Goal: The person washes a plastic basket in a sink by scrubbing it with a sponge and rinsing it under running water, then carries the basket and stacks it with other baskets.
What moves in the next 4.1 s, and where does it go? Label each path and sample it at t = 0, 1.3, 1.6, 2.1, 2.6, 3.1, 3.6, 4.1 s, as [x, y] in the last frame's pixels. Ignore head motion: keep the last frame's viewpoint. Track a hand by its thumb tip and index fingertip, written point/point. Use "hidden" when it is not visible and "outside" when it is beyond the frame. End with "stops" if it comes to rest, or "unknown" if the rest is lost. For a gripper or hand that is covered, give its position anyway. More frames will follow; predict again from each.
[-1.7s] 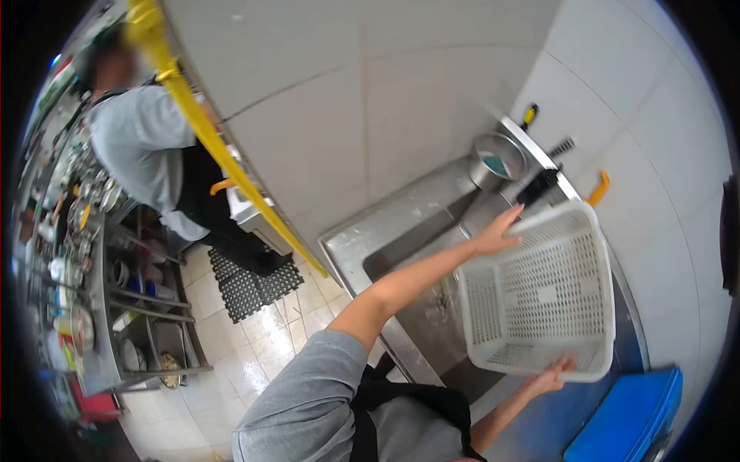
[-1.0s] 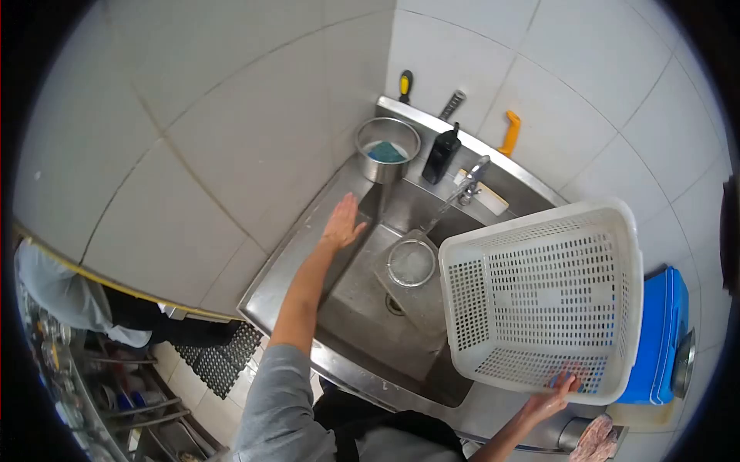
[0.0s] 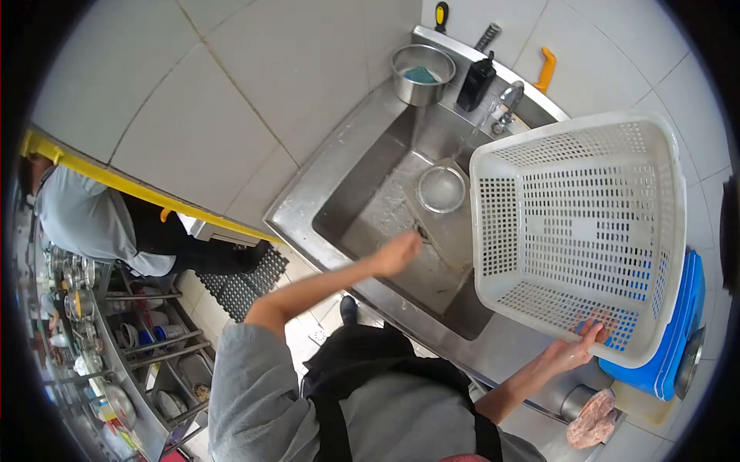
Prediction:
white perforated plastic basket: [578, 234] [587, 227] [562, 220] [416, 211] [439, 206] [436, 197] [492, 231] [468, 208]
left hand: [416, 248]/[418, 239] [462, 139]/[465, 144] [476, 103]/[472, 106] [458, 108]/[471, 113] [431, 134]/[433, 116] [434, 136]/[456, 131] [488, 112]/[487, 123] [462, 92]/[453, 101]
right hand: [602, 327]/[608, 321] [600, 319]/[612, 319] [594, 314]/[604, 305] [500, 266]/[520, 236] [478, 105]/[453, 115] [542, 142]/[518, 142] [582, 247]/[563, 236] [542, 192]/[526, 189]

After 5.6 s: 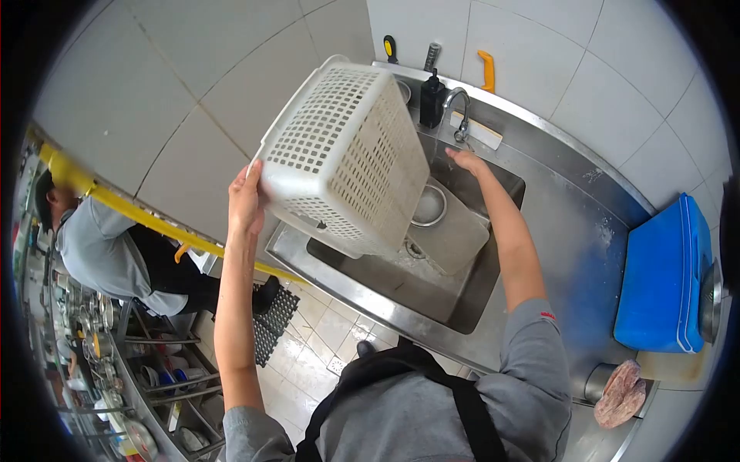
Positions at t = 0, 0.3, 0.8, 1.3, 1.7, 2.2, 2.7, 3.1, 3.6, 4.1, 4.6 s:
white perforated plastic basket: [345, 159] [333, 128] [325, 227] [327, 237] [308, 197] [323, 247] [303, 288] [205, 415] outside outside outside
left hand: [256, 159]/[268, 157] [217, 129]/[228, 125] [254, 268]/[262, 260] [306, 284]/[301, 273] [254, 236]/[265, 231] [275, 291]/[296, 290] [260, 329]/[281, 332] [200, 455]/[220, 455] outside outside outside
right hand: [446, 150]/[457, 147] [495, 71]/[457, 85] [392, 251]/[414, 221] [404, 263]/[424, 248] [458, 285]/[466, 268] [472, 298]/[475, 281] [464, 271]/[464, 253] [385, 261]/[390, 236] [220, 413]/[213, 402] [294, 371]/[299, 367] [216, 444]/[219, 441]

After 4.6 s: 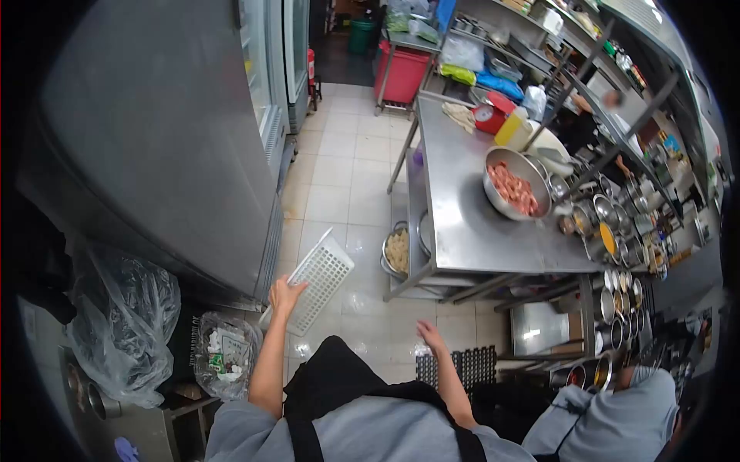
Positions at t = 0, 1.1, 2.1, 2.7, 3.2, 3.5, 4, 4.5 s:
white perforated plastic basket: [312, 281] [349, 96] [371, 45] [355, 36] [348, 27] [348, 26] [349, 17] [346, 17]
left hand: [306, 284]/[293, 282] [339, 96]/[331, 96] [356, 38]/[356, 32] [343, 38]/[338, 33] [339, 27]/[336, 24] [339, 25]/[337, 23] [341, 16]/[340, 14] [337, 15]/[336, 13]
right hand: [417, 327]/[417, 325] [383, 178]/[381, 187] [378, 65]/[376, 69] [361, 42]/[361, 50] [396, 62]/[398, 68] [375, 38]/[372, 42] [387, 42]/[385, 43] [388, 41]/[387, 42]

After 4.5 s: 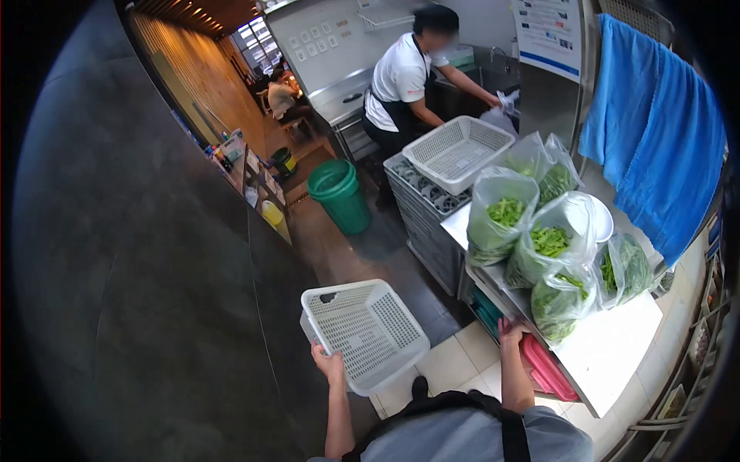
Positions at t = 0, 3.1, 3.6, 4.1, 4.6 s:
white perforated plastic basket: [364, 335] hidden [387, 302] [429, 362] [468, 405]
stack of white baskets with vegetable scraps: [495, 296] [488, 330] [458, 359] [454, 370] [481, 402]
right hand: [517, 315]/[513, 314] [488, 360]/[489, 361] [497, 400]/[495, 399] [518, 398]/[519, 386] [559, 428]/[559, 407]

